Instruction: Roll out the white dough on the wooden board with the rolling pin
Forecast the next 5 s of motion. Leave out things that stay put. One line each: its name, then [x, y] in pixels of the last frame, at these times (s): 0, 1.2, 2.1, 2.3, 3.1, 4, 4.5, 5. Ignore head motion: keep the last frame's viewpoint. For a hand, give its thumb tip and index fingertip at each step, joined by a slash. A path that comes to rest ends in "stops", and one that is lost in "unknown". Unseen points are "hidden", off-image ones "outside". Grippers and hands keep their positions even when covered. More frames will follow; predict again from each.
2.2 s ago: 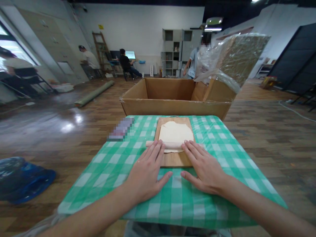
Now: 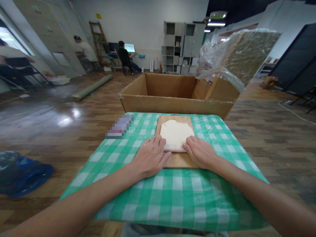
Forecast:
wooden rolling pin: [175, 149] [175, 148] [173, 145] [174, 146] [177, 161] [175, 140] [176, 148] [177, 157]
left hand: [169, 153]/[165, 148] [168, 150]/[166, 144] [165, 139]/[162, 143] [165, 141]/[165, 136] [169, 181]/[172, 156] [171, 132]/[169, 121] [172, 147]/[170, 132] [174, 176]/[172, 148]
right hand: [184, 145]/[187, 148] [183, 137]/[189, 143] [180, 135]/[184, 139] [180, 138]/[183, 137] [186, 175]/[183, 152] [182, 135]/[180, 127] [183, 148]/[183, 134] [184, 174]/[184, 147]

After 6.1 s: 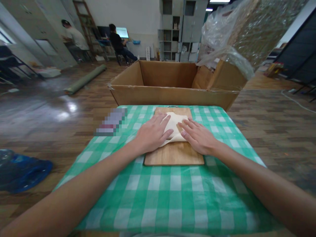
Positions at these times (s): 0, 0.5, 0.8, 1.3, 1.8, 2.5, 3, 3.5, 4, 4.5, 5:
wooden rolling pin: [173, 136] [169, 138] [165, 137] [165, 137] [172, 135] [171, 122] [171, 126] [172, 137] [172, 125] [174, 121] [172, 129]
left hand: [172, 132]/[171, 118] [173, 140]/[173, 124] [178, 144]/[183, 136] [179, 144]/[183, 143] [166, 131]/[169, 124] [169, 107]/[167, 101] [170, 117]/[167, 109] [172, 144]/[168, 123] [174, 117]/[168, 103] [171, 110]/[172, 107] [172, 125]/[171, 117]
right hand: [182, 134]/[178, 124] [185, 133]/[179, 131] [187, 134]/[182, 131] [188, 132]/[182, 129] [184, 134]/[184, 134] [180, 118]/[179, 114] [177, 122]/[179, 117] [178, 148]/[182, 128] [177, 120]/[178, 113] [178, 112]/[177, 111] [176, 128]/[179, 120]

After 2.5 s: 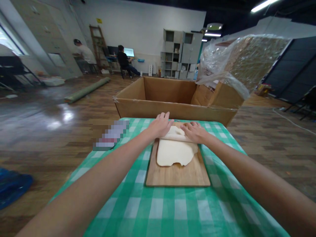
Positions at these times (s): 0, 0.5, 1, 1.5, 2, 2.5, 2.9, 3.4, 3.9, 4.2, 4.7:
wooden rolling pin: [174, 138] [174, 142] [176, 154] [175, 140] [176, 136] [175, 145] [178, 149] [176, 132] [177, 131] [176, 131] [175, 126]
left hand: [172, 122]/[170, 116] [173, 133]/[170, 124] [176, 162]/[172, 139] [178, 133]/[171, 119] [174, 125]/[175, 122] [176, 141]/[174, 132] [175, 151]/[174, 137] [173, 120]/[173, 118] [174, 115]/[170, 118] [173, 126]/[171, 119] [171, 116]/[167, 115]
right hand: [183, 133]/[181, 130] [180, 138]/[182, 132] [183, 167]/[185, 145] [180, 136]/[180, 128] [180, 128]/[179, 126] [180, 144]/[182, 135] [181, 159]/[182, 140] [179, 125]/[177, 121] [182, 116]/[182, 122] [182, 127]/[182, 128] [180, 122]/[179, 121]

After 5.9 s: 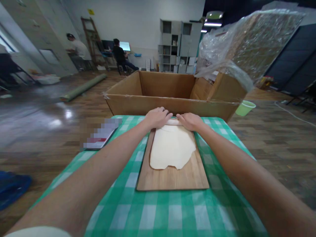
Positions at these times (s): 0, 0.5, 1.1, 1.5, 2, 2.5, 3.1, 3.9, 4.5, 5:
wooden rolling pin: [173, 122] [174, 128] [174, 138] [173, 129] [174, 134] [170, 141] [172, 145] [177, 172] [170, 140] [170, 147]
left hand: [169, 118]/[169, 118] [172, 127]/[168, 119] [170, 155]/[167, 133] [167, 129]/[169, 123] [171, 147]/[167, 129] [170, 159]/[169, 148] [173, 133]/[167, 122] [180, 197]/[171, 159] [168, 130]/[168, 126] [167, 135]/[166, 124]
right hand: [178, 117]/[180, 121] [178, 130]/[180, 119] [179, 164]/[182, 137] [176, 135]/[179, 123] [178, 153]/[181, 132] [179, 134]/[178, 130] [174, 139]/[174, 134] [177, 205]/[178, 166] [177, 136]/[175, 131] [177, 144]/[178, 131]

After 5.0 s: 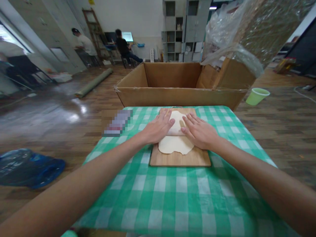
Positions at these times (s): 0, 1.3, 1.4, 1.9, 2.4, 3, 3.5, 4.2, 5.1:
wooden rolling pin: [175, 132] [172, 151] [172, 152] [201, 133] [208, 124] [214, 126] [207, 135] stops
left hand: [173, 122]/[172, 112] [167, 127]/[164, 124] [170, 125]/[164, 124] [172, 123]/[167, 119] [175, 115]/[174, 117] [180, 115]/[176, 112] [193, 119]/[187, 118] [190, 113]/[188, 114] [184, 118]/[187, 120]
right hand: [181, 130]/[183, 118] [195, 159]/[188, 147] [194, 155]/[190, 150] [219, 147]/[215, 144] [209, 132]/[211, 135] [209, 128]/[213, 134] [203, 123]/[211, 131] [195, 124]/[193, 126] [175, 142]/[181, 123]

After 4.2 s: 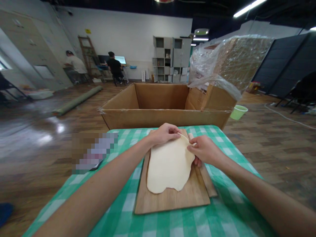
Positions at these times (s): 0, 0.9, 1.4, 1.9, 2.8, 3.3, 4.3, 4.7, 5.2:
left hand: [183, 137]/[181, 137] [177, 142]/[180, 144] [184, 143]/[186, 135] [184, 142]/[185, 138] [167, 145]/[168, 136] [169, 144]/[171, 136] [180, 196]/[184, 189] [177, 224]/[182, 187] [182, 232]/[183, 190]
right hand: [189, 149]/[187, 151] [169, 175]/[174, 148] [163, 193]/[172, 153] [175, 172]/[181, 150] [167, 146]/[173, 137] [197, 172]/[190, 168] [185, 163]/[182, 168] [182, 192]/[172, 172] [185, 194]/[178, 163]

